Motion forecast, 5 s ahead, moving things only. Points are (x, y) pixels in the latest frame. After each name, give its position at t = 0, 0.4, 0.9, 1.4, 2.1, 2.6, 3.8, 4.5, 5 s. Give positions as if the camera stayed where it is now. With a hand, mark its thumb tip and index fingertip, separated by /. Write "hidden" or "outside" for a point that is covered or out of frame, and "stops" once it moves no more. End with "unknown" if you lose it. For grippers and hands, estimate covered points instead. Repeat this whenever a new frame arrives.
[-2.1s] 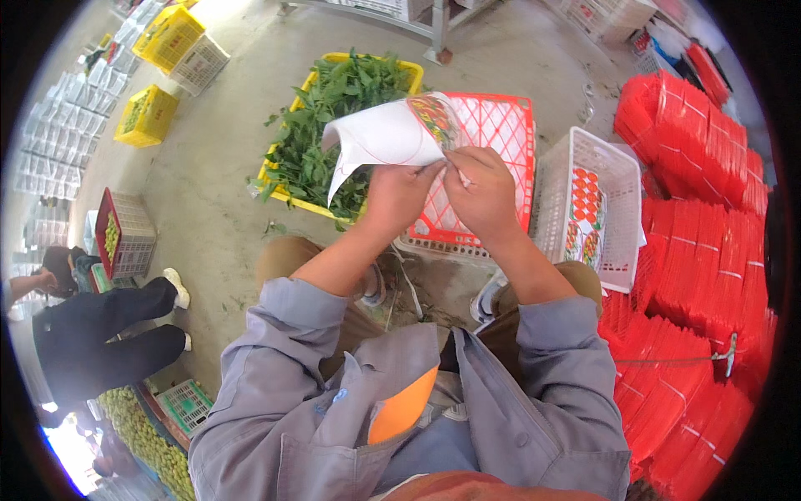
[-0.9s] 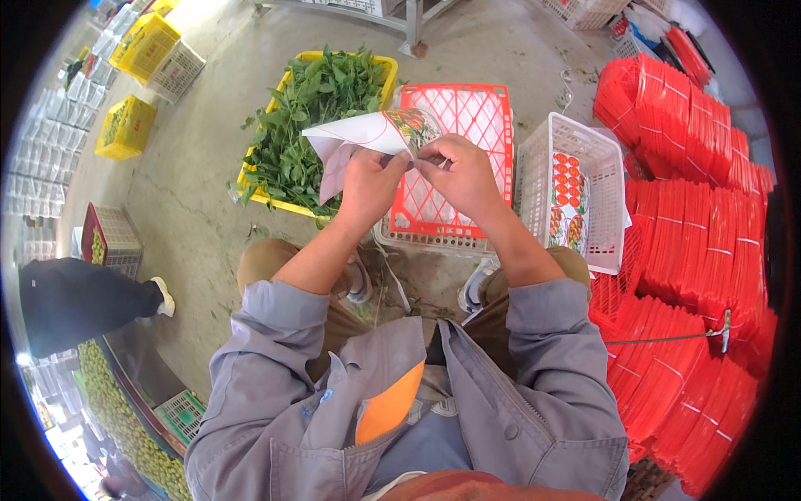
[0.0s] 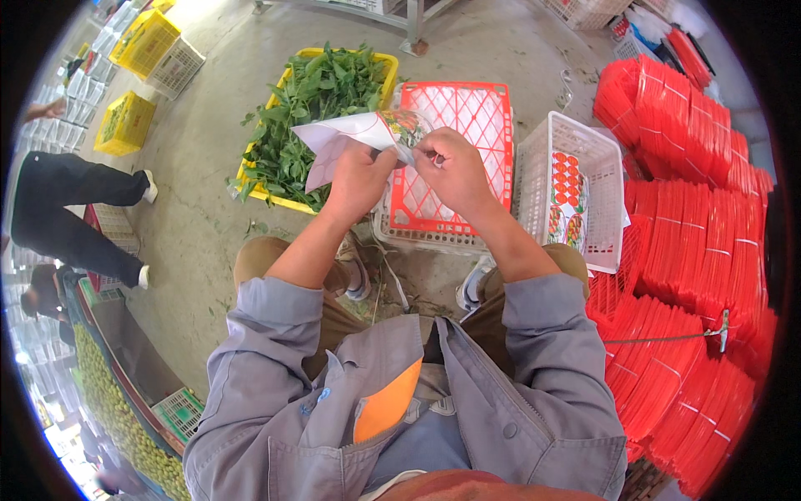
backing sheet of large oval fruit labels: (350, 138) (346, 132) (345, 131) (340, 76) (267, 90) (269, 87) (318, 60) (328, 147) (324, 126)
large oval fruit label: (402, 130) (407, 136) (417, 135) (548, 63) (455, 131) (451, 144) stops
backing sheet of small red stickers: hidden hidden hidden hidden hidden hidden (198, 141) (212, 130) (225, 92)
left hand: (394, 150)/(401, 147) (390, 146)/(397, 140) (371, 147)/(379, 142) (272, 101)/(277, 98) (266, 89)/(270, 90) (270, 89)/(275, 87) (206, 139)/(216, 150) (235, 99)/(227, 100) (240, 102)/(212, 91)
right hand: (417, 158)/(419, 153) (436, 137)/(433, 125) (447, 128)/(443, 127) (589, 96)/(586, 89) (463, 165)/(462, 152) (454, 179)/(457, 157) (386, 54)/(400, 26) (365, 154)/(368, 128) (353, 121)/(355, 99)

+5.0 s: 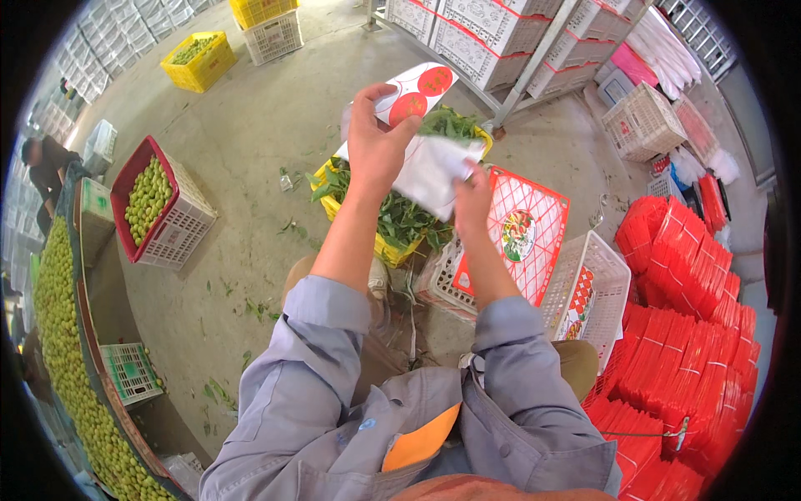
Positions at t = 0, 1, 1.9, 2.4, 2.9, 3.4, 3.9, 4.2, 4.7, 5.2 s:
backing sheet of large oval fruit labels: (432, 173) (395, 235) stops
backing sheet of small red stickers: (403, 100) (482, 170) (534, 194) (525, 191) (535, 195) (507, 166) (514, 185) (514, 185) (513, 179) (539, 206)
small red oval sticker: (408, 109) (517, 189) (543, 212) (544, 218) (545, 223) (526, 273) (503, 288) stops
small red oval sticker: (434, 81) (517, 159) (551, 190) (555, 198) (559, 206) (524, 166) (525, 169) (526, 171) (528, 174) (558, 208)
left hand: (414, 119)/(389, 90) (496, 216)/(508, 210) (517, 218)/(515, 202) (530, 230)/(530, 225) (514, 212)/(523, 205) (491, 172)/(494, 163) (504, 181)/(503, 173) (500, 181)/(502, 172) (497, 180)/(500, 169) (517, 207)/(523, 197)
right hand: (456, 181)/(463, 162) (516, 192)/(507, 183) (524, 230)/(532, 220) (538, 236)/(541, 230) (551, 236)/(545, 230) (529, 268)/(529, 259) (506, 284)/(507, 273) (501, 287)/(504, 271) (502, 287)/(504, 280) (544, 245)/(536, 237)

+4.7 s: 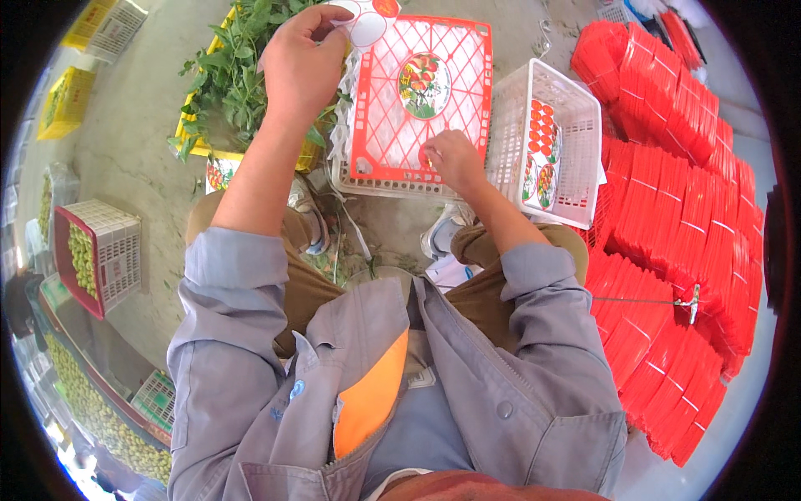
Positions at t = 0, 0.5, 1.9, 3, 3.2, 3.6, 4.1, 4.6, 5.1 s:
backing sheet of small red stickers: (365, 21) (417, 41) hidden hidden hidden (399, 123) (393, 126) (395, 118) (339, 62)
small red oval sticker: (386, 6) (451, 36) hidden hidden hidden (410, 70) (409, 74) (409, 78) (458, 37)
left hand: (339, 34)/(342, 18) (382, 55)/(387, 39) (434, 91)/(437, 86) (420, 96)/(425, 86) (416, 97)/(423, 84) (400, 91)/(401, 81) (398, 94)/(401, 85) (387, 89)/(392, 72) (307, 37)/(309, 24)
right hand: (428, 153)/(429, 144) (455, 91)/(442, 84) (449, 84)/(447, 73) (445, 75)/(437, 68) (450, 73)/(441, 69) (418, 88)/(419, 75) (416, 94)/(419, 86) (424, 85)/(416, 84) (452, 30)/(451, 25)

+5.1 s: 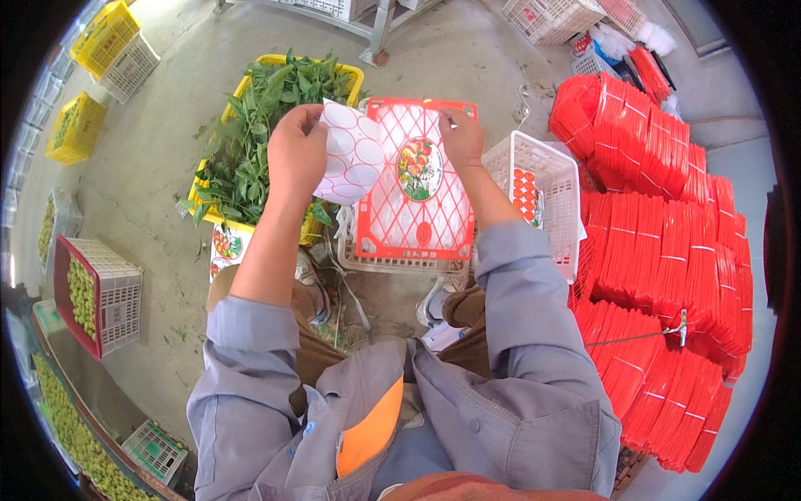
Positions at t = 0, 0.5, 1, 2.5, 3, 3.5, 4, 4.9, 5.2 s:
backing sheet of small red stickers: (349, 153) (354, 151) (363, 155) (320, 146) (330, 182) (279, 227) (307, 251) (309, 243) (306, 249)
small red oval sticker: (448, 121) (429, 114) (426, 118) hidden hidden hidden hidden hidden hidden
red plastic lattice lid: (418, 178) (418, 178) (418, 178) (492, 124) (476, 127) (430, 175) (405, 215) (403, 208) (405, 214)
white foam net sheet: (416, 178) (416, 178) (416, 178) (492, 121) (480, 110) (433, 162) (404, 207) (433, 183) (403, 208)
left hand: (322, 127)/(323, 113) (333, 128)/(333, 116) (339, 131)/(340, 117) (287, 109)/(296, 83) (306, 117)/(314, 95) (312, 163)/(313, 166) (329, 202)/(327, 204) (329, 196)/(324, 201) (326, 202)/(320, 208)
right hand: (443, 115)/(442, 110) (436, 119)/(437, 118) (432, 128)/(431, 119) (550, 188)/(552, 171) (583, 223)/(569, 211) (538, 224)/(529, 219) (386, 247)/(385, 214) (444, 231)/(444, 219) (389, 252)/(388, 243)

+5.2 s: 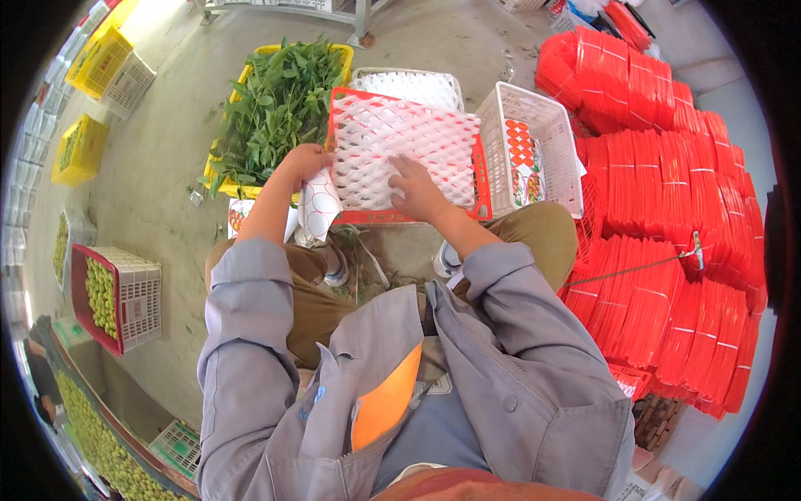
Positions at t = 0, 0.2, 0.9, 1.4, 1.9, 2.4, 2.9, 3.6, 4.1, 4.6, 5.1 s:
backing sheet of small red stickers: (319, 204) (318, 201) (320, 205) (317, 211) (305, 170) (286, 159) (396, 109) (398, 122) (486, 164) (622, 233) hidden
red plastic lattice lid: (407, 158) (406, 158) (406, 159) (408, 161) (410, 153) (533, 157) (617, 410) (611, 412) stops
white foam net sheet: (404, 152) (404, 154) (408, 158) (409, 163) (410, 153) (533, 150) (622, 415) (612, 415) (604, 415) stops
left hand: (333, 158)/(329, 165) (329, 155)/(327, 161) (329, 157)/(325, 163) (332, 162)/(329, 168) (320, 136)/(326, 138) (340, 98)/(357, 90) (378, 81)/(388, 66) (379, 107)/(383, 81) (463, 146)/(476, 116) (427, 144)/(431, 129) (376, 195)/(386, 156)
right hand: (397, 195)/(395, 185) (393, 193)/(393, 181) (400, 203)/(399, 198) (393, 164)/(409, 136) (403, 184)/(411, 138) (560, 219)/(562, 197) (584, 443)/(600, 433) (671, 430)/(682, 406) (594, 224)/(620, 180) (634, 240)/(633, 246) (563, 223)/(567, 219)

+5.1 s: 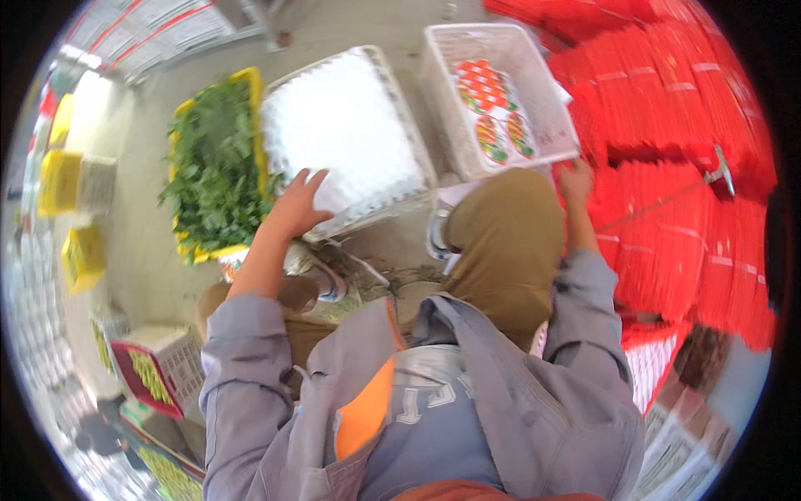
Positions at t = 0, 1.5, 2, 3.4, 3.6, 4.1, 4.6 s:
red plastic lattice lid: hidden (579, 154) (580, 162) (582, 168) (585, 161) (595, 137) (611, 84)
left hand: (328, 216)/(324, 171) (324, 219)/(326, 188) (323, 219)/(325, 190) (327, 216)/(331, 190) (342, 209)/(348, 184) (348, 197)/(352, 190) (340, 202)/(342, 176)
right hand: (559, 165)/(564, 158) (577, 198)/(588, 199) (597, 202)/(602, 204) (586, 196)/(598, 195) (554, 174)/(564, 161) (561, 161)/(566, 149) (665, 70)/(656, 56)

